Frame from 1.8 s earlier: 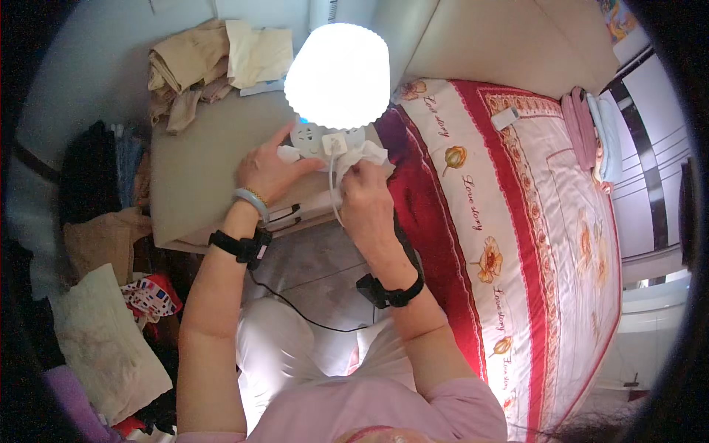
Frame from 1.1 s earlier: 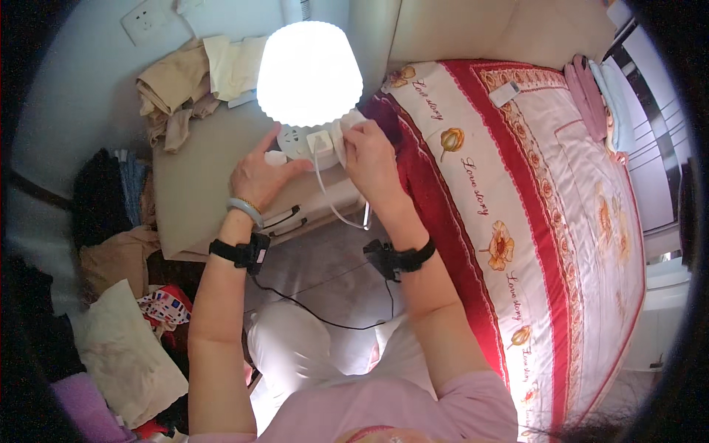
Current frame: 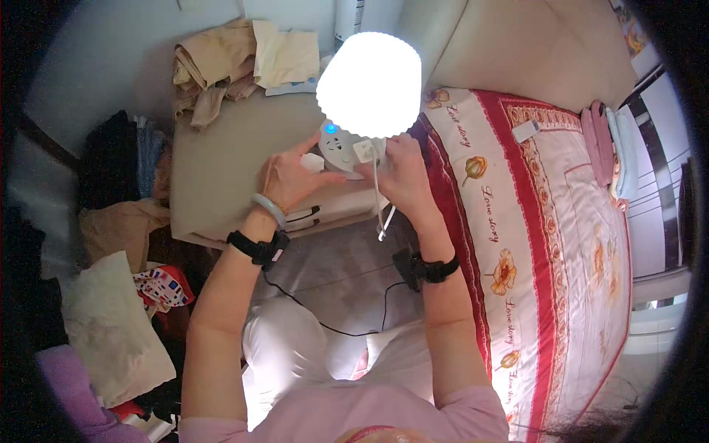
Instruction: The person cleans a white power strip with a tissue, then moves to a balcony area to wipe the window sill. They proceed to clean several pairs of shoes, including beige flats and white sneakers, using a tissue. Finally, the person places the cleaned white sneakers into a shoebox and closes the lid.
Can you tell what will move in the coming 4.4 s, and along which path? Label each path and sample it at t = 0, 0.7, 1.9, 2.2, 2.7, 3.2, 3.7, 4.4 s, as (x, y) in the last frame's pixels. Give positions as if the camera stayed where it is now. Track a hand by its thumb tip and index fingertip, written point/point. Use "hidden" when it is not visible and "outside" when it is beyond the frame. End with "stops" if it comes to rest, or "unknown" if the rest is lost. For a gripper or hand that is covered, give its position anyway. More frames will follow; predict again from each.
large crumpled white tissue: (382, 158) (379, 181) (382, 190) (417, 171) (399, 170) (404, 163) (396, 158) hidden
left hand: (341, 178)/(319, 133) (342, 174)/(323, 133) (345, 178)/(333, 138) stops
right hand: (360, 169)/(373, 151) (383, 208)/(377, 191) (385, 203)/(379, 187) (418, 193)/(416, 178) (392, 196)/(389, 183) (401, 186)/(400, 174) (406, 166)/(398, 151) (412, 158)/(401, 148)

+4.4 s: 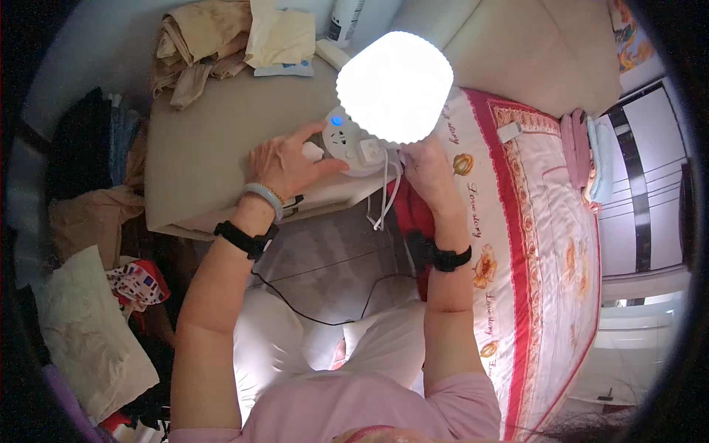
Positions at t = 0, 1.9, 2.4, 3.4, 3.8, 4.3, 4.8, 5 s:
large crumpled white tissue: hidden (350, 177) (338, 124) (334, 115) (339, 108) (331, 170) hidden hidden
left hand: (342, 168)/(322, 126) (327, 158)/(320, 121) (321, 153)/(319, 127) (319, 155)/(319, 131) (322, 155)/(321, 131) (331, 158)/(325, 124) (340, 168)/(323, 130) (339, 167)/(322, 128)
right hand: (403, 151)/(393, 141) (357, 216)/(358, 190) (330, 169)/(333, 145) (321, 149)/(326, 141) (323, 145)/(326, 135) (336, 207)/(331, 187) (427, 124)/(417, 112) (396, 106)/(390, 95)

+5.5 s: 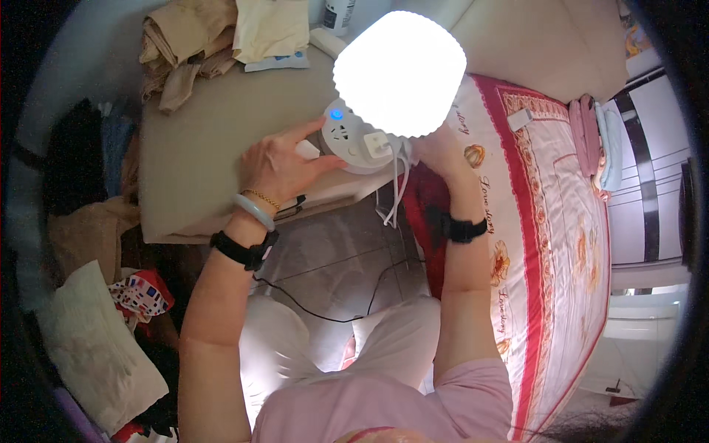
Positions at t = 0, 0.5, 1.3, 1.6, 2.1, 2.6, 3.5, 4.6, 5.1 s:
large crumpled white tissue: hidden (420, 199) (372, 255) (351, 243) (370, 157) (329, 130) (303, 105) (329, 150) (365, 165)
small white tissue wad: (307, 150) (306, 148) (321, 256) (328, 264) (330, 171) (300, 122) hidden (309, 144) (352, 180)
left hand: (337, 162)/(320, 122) (338, 163)/(319, 119) (354, 264)/(371, 230) (348, 258)/(366, 229) (345, 170)/(347, 146) (322, 122)/(306, 114) (325, 82)/(325, 87) (336, 147)/(320, 138) (364, 179)/(364, 162)
right hand: (409, 134)/(399, 122) (430, 211)/(418, 192) (379, 248)/(373, 238) (353, 241)/(353, 215) (381, 166)/(415, 116) (343, 168)/(365, 115) (348, 172)/(364, 111) (350, 166)/(368, 117) (346, 157)/(359, 129)

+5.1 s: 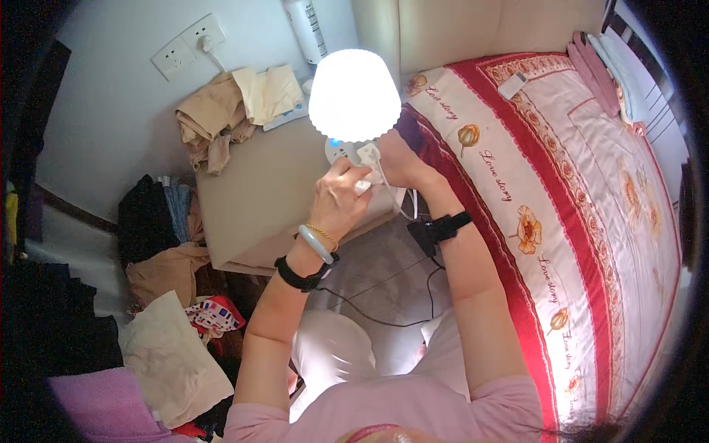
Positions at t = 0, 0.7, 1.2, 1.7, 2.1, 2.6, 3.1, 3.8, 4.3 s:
large crumpled white tissue: (368, 173) (304, 192) (304, 205) (312, 225) (570, 377) hidden hidden hidden hidden
small white tissue wad: (361, 187) (279, 207) (281, 223) (292, 238) (497, 419) hidden hidden hidden hidden
left hand: (370, 184)/(367, 171) (300, 194)/(296, 192) (298, 213)/(292, 210) (309, 229)/(309, 234) (548, 407)/(543, 378) unknown
right hand: (358, 173)/(362, 147) (376, 179)/(377, 120) (424, 174)/(432, 130) (477, 296)/(469, 284) unknown

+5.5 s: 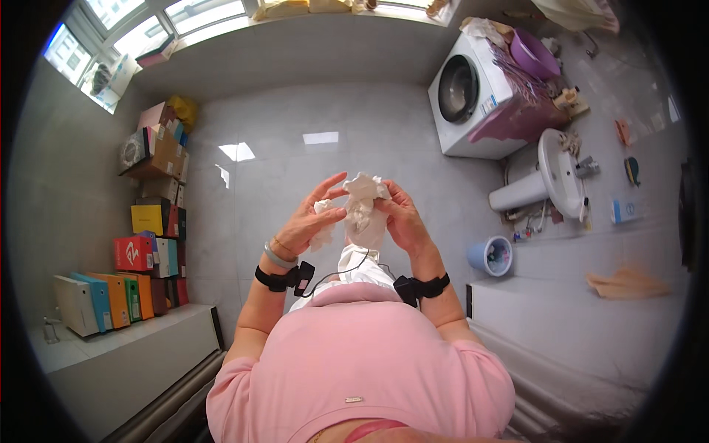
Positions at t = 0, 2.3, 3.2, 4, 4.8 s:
large crumpled white tissue: (364, 205) (415, 5) (450, 14) (466, 15) (464, 25)
small white tissue wad: (322, 213) hidden outside hidden (423, 0)
left hand: (347, 206)/(348, 183) (405, 13)/(415, 8) outside (438, 3)/(436, 11) outside
right hand: (377, 198)/(373, 186) (418, 5)/(414, 8) (454, 12)/(454, 15) (471, 12)/(471, 16) (467, 23)/(468, 26)

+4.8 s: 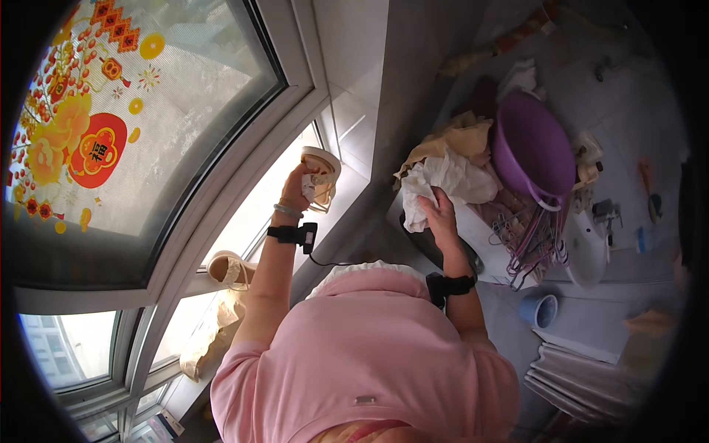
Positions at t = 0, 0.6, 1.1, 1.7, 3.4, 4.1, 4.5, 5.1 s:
large crumpled white tissue: (417, 199) (354, 187) (354, 186) (331, 208) (316, 192) (311, 223) (338, 197) (345, 201)
small white tissue wad: (308, 188) (289, 240) (281, 268) (263, 273) (267, 265) (269, 266) (275, 250) (276, 247)
beige strappy sandal: (320, 177) (302, 216) (289, 240) (274, 247) (271, 236) (271, 236) (276, 223) (277, 220)
left hand: (310, 167)/(318, 164) (286, 216)/(295, 214) (276, 246)/(280, 242) (260, 252)/(265, 249) (257, 246)/(261, 243) (260, 247)/(261, 238) (265, 233)/(264, 228) (265, 229)/(264, 220)
right hand: (420, 196)/(419, 189) (364, 195)/(359, 185) (354, 195)/(349, 184) (334, 214)/(327, 208) (316, 201)/(312, 195) (311, 223)/(302, 220) (339, 204)/(331, 198) (351, 203)/(344, 196)

